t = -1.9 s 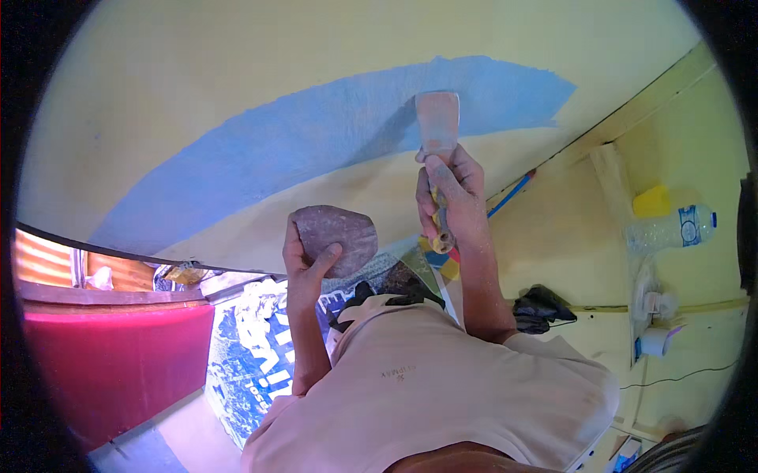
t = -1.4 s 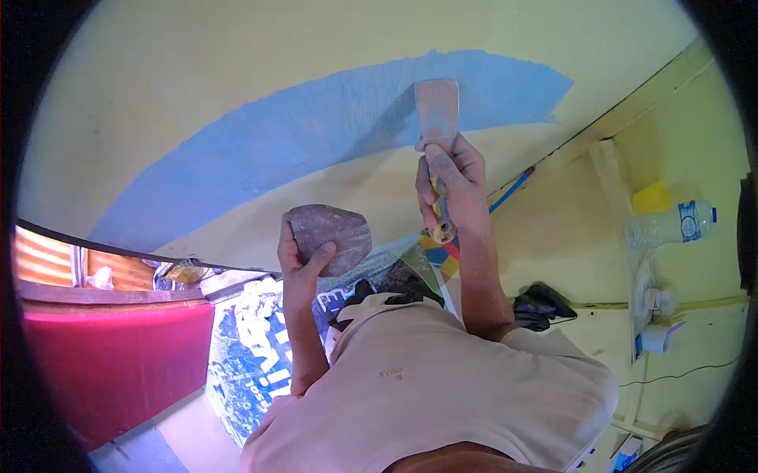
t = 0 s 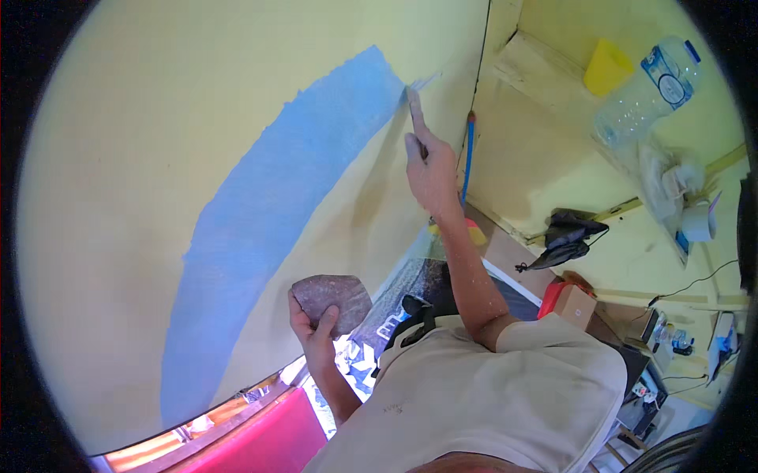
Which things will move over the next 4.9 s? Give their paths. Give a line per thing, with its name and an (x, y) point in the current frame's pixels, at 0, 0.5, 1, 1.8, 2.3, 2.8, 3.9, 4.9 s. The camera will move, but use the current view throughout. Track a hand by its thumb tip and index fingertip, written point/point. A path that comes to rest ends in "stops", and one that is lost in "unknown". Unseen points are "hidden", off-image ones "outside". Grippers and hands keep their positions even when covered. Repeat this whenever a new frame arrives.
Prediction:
metal scraper with yellow handle: (418, 122) (416, 126) (417, 125) (429, 146) (421, 138) (416, 138) (417, 137) (426, 125)
piece of brown sandpaper: (332, 303) (334, 299) (328, 308) (324, 302) (338, 287) (350, 277) stops
left hand: (335, 308)/(304, 282) (337, 303)/(310, 277) (332, 314)/(309, 286) (327, 308)/(295, 279) (341, 293)/(312, 266) (352, 280)/(327, 257) stops
right hand: (415, 142)/(418, 101) (415, 144)/(413, 103) (414, 142)/(418, 102) (435, 141)/(418, 144) (426, 131)/(409, 139) (422, 130)/(411, 144) (417, 133)/(409, 139) (423, 122)/(415, 127)

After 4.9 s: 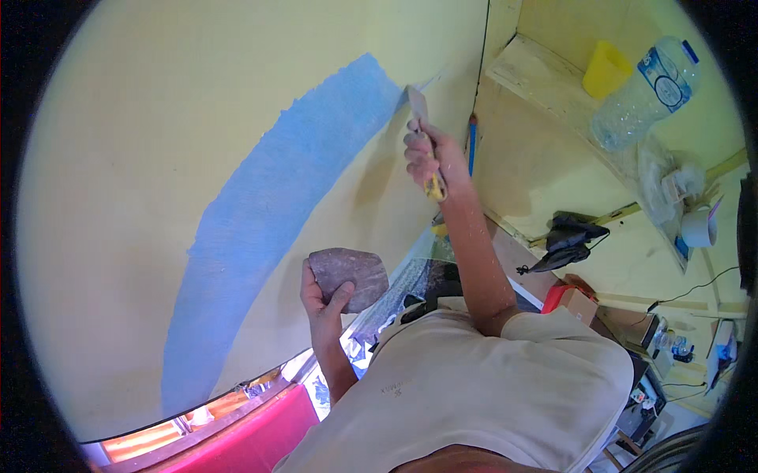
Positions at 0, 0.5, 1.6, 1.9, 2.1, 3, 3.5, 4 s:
metal scraper with yellow handle: (423, 128) (433, 130) (439, 127) (432, 129) (428, 130) (429, 128) (423, 122) (426, 122)
piece of brown sandpaper: (348, 278) (348, 272) (350, 271) (355, 267) (358, 267) (370, 261) (383, 245) (393, 239)
left hand: (351, 282)/(328, 257) (351, 277)/(328, 252) (352, 275)/(324, 253) (357, 271)/(330, 246) (361, 272)/(335, 246) (374, 264)/(343, 247) (388, 249)/(358, 231) (398, 242)/(369, 225)
right hand: (421, 125)/(412, 130) (433, 124)/(423, 132) (440, 119)/(430, 127) (437, 118)/(425, 130) (431, 125)/(422, 142) (430, 130)/(421, 139) (425, 124)/(418, 139) (427, 125)/(422, 141)

